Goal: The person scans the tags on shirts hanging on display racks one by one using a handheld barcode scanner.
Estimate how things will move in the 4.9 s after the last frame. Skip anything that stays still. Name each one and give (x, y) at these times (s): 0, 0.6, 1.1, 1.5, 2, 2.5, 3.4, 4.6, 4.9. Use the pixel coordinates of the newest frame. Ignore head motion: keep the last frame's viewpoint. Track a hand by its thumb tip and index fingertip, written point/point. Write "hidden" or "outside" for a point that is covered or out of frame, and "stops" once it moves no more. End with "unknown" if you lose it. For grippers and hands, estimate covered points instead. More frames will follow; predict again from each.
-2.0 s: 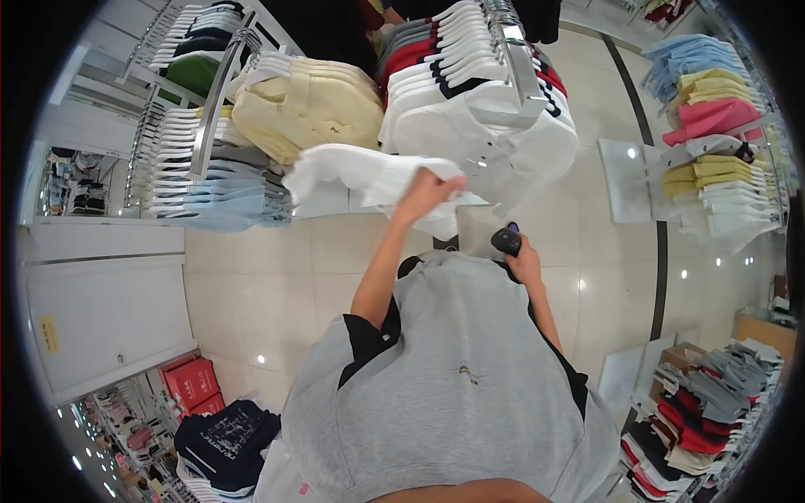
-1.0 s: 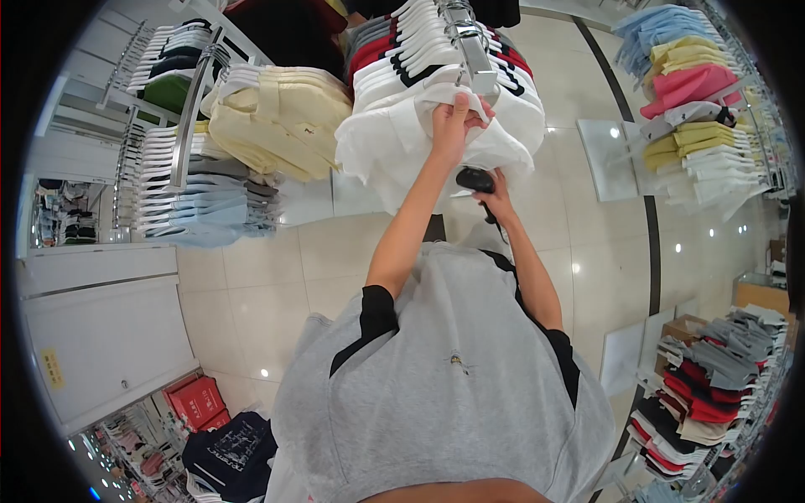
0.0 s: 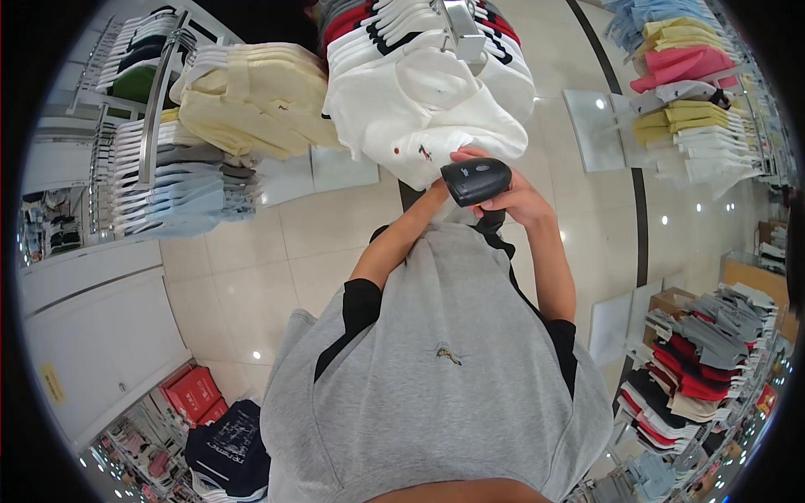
black handheld barcode scanner: (477, 182) (497, 167) (483, 214) (480, 199) (488, 182) (488, 179) (474, 197) (472, 201) (467, 180)
white buttoned shirt on hanger: (430, 123) (434, 121) (440, 119) (438, 117) (440, 119) (439, 119) (518, 98) stops
pale yellow collared shirt on hanger: (254, 111) (254, 111) (254, 111) (254, 111) (254, 111) (254, 111) (265, 109) (384, 135) (406, 126)
left hand: (470, 163)/(461, 144) (431, 153)/(440, 155) (457, 146)/(473, 152) (460, 144)/(478, 156) (476, 153)/(481, 152) (475, 153)/(480, 150) (211, 65)/(218, 64) (464, 73)/(466, 79) (473, 78)/(479, 83)
right hand: (485, 207)/(459, 150) (501, 185)/(499, 158) (491, 230)/(482, 205) (488, 221)/(473, 185) (490, 200)/(497, 169) (483, 193)/(502, 169) (477, 208)/(487, 184) (474, 214)/(484, 190) (470, 194)/(477, 165)

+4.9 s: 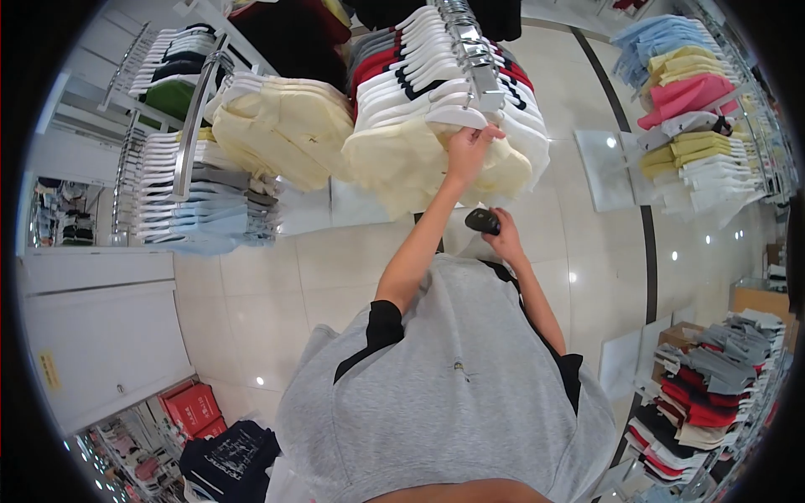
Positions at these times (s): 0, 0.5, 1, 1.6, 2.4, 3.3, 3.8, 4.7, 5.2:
black handheld barcode scanner: (483, 221) (474, 213) (483, 184) (468, 209) (502, 243) (485, 240) (494, 224) (484, 242) (482, 242)
pale yellow collared shirt on hanger: (428, 167) (425, 164) (435, 162) (439, 164) (453, 171) (454, 165) (453, 164) (419, 195) (310, 179)
left hand: (492, 126)/(497, 130) (494, 129)/(493, 128) (468, 193)/(465, 188) (473, 227)/(466, 210) (464, 191)/(481, 191) (476, 207)/(480, 195) (478, 201)/(483, 193) (449, 180)/(456, 173) (213, 124)/(225, 106)
right hand: (485, 234)/(493, 207) (475, 227)/(483, 200) (482, 197)/(493, 171) (476, 221)/(470, 192) (507, 254)/(503, 230) (489, 252)/(490, 232) (494, 237)/(497, 228) (485, 254)/(494, 230) unknown

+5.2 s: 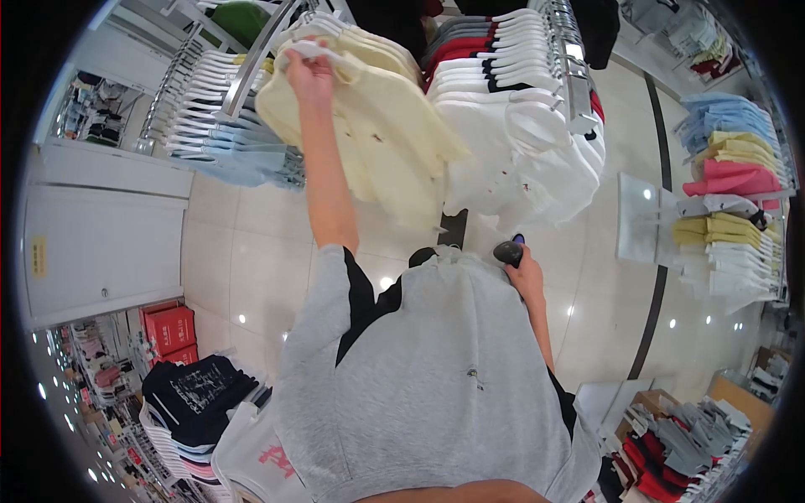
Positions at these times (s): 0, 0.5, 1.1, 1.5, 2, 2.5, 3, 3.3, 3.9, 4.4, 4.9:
black handheld barcode scanner: (512, 252) (510, 252) (523, 202) (529, 221) (525, 252) (531, 244) (528, 235) (541, 243) (531, 241) (520, 239) (519, 238)
white buttoned shirt on hanger: (509, 163) (509, 163) (509, 163) (512, 158) (518, 162) (520, 162) (517, 164) (518, 168) (495, 178) (372, 145) (332, 127)
pale yellow collared shirt on hanger: (365, 138) (335, 107) stops
left hand: (282, 54)/(300, 40) (299, 63)/(304, 59) (494, 232)/(492, 220) (490, 219)/(486, 201) (495, 194)/(509, 196) (506, 195)/(515, 193) (523, 212)/(525, 203) (526, 160)/(527, 151) (550, 213)/(557, 208) (281, 76)/(305, 69) (299, 99)/(298, 99)

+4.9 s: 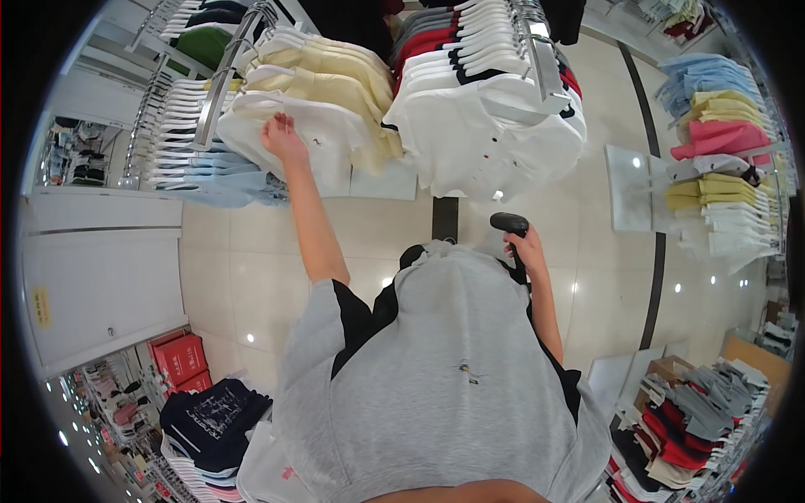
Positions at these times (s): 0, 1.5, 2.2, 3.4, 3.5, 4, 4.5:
black handheld barcode scanner: (509, 225) (511, 228) (540, 190) (527, 227) (521, 231) (512, 235) (498, 237)
white buttoned shirt on hanger: (491, 145) (509, 146) (507, 153) (505, 153) (496, 151) (469, 183) (318, 161)
left hand: (271, 117)/(271, 117) (540, 178)/(533, 180) (489, 210)/(486, 185) (510, 120)/(515, 110) (505, 89)/(520, 84) (460, 161)/(474, 156) (223, 128)/(241, 107)
right hand: (508, 235)/(511, 226) (517, 237)/(524, 221) (541, 211)/(537, 188) (524, 239)/(529, 226) (518, 243)/(525, 229) (510, 247)/(520, 229) (500, 250)/(509, 227)

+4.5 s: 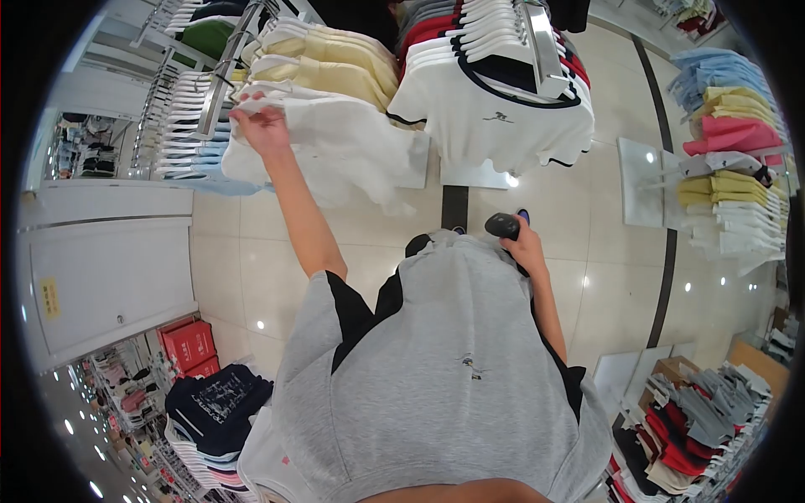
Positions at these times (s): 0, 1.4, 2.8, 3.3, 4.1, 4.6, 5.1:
black handheld barcode scanner: (503, 226) (570, 44) (573, 25) (613, 70) (495, 241) (338, 274) (282, 209)
bunch of white black-trimmed T-shirts: (493, 107) (499, 105) (490, 108) (490, 134) (492, 125) stops
left hand: (226, 118)/(243, 97) (481, 52)/(477, 32) (481, 13)/outside (414, 108)/(419, 107) (394, 353)/(391, 348) (325, 331)/(329, 329) (293, 306)/(296, 304)
right hand: (504, 239)/(514, 216) (559, 56)/(551, 53) (570, 22)/(557, 20) (623, 82)/(601, 64) (488, 259)/(490, 260) (345, 276)/(347, 267) (285, 218)/(288, 210)

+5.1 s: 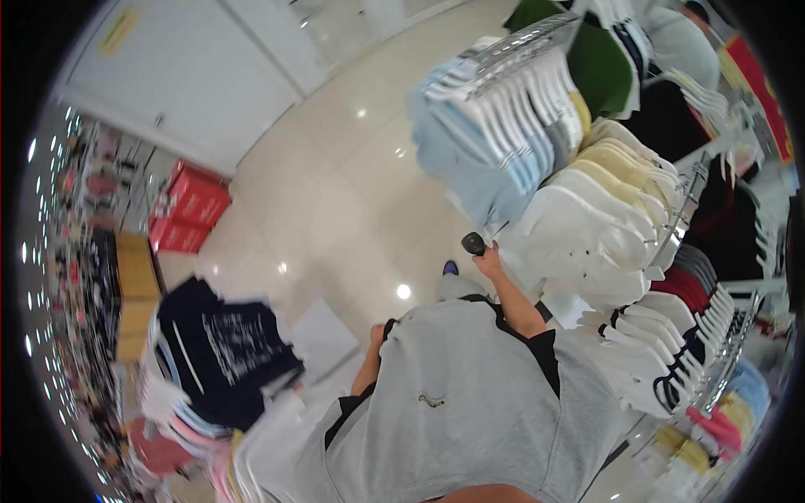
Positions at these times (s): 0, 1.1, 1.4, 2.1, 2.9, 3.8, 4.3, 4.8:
black handheld barcode scanner: (474, 244) (433, 361) (413, 387) (415, 469) outside (475, 493) (496, 491) (479, 486)
left hand: (388, 315)/(388, 313) (419, 219)/(419, 218) (471, 273)/(471, 270) (460, 414)/(460, 414) (467, 454)/(460, 463) outside outside (473, 492)/(468, 491)
right hand: (473, 256)/(476, 249) (424, 357)/(422, 361) (411, 382)/(405, 381) (416, 461)/(413, 468) outside (487, 492)/(475, 491) (504, 487)/(492, 488) (483, 479)/(468, 488)

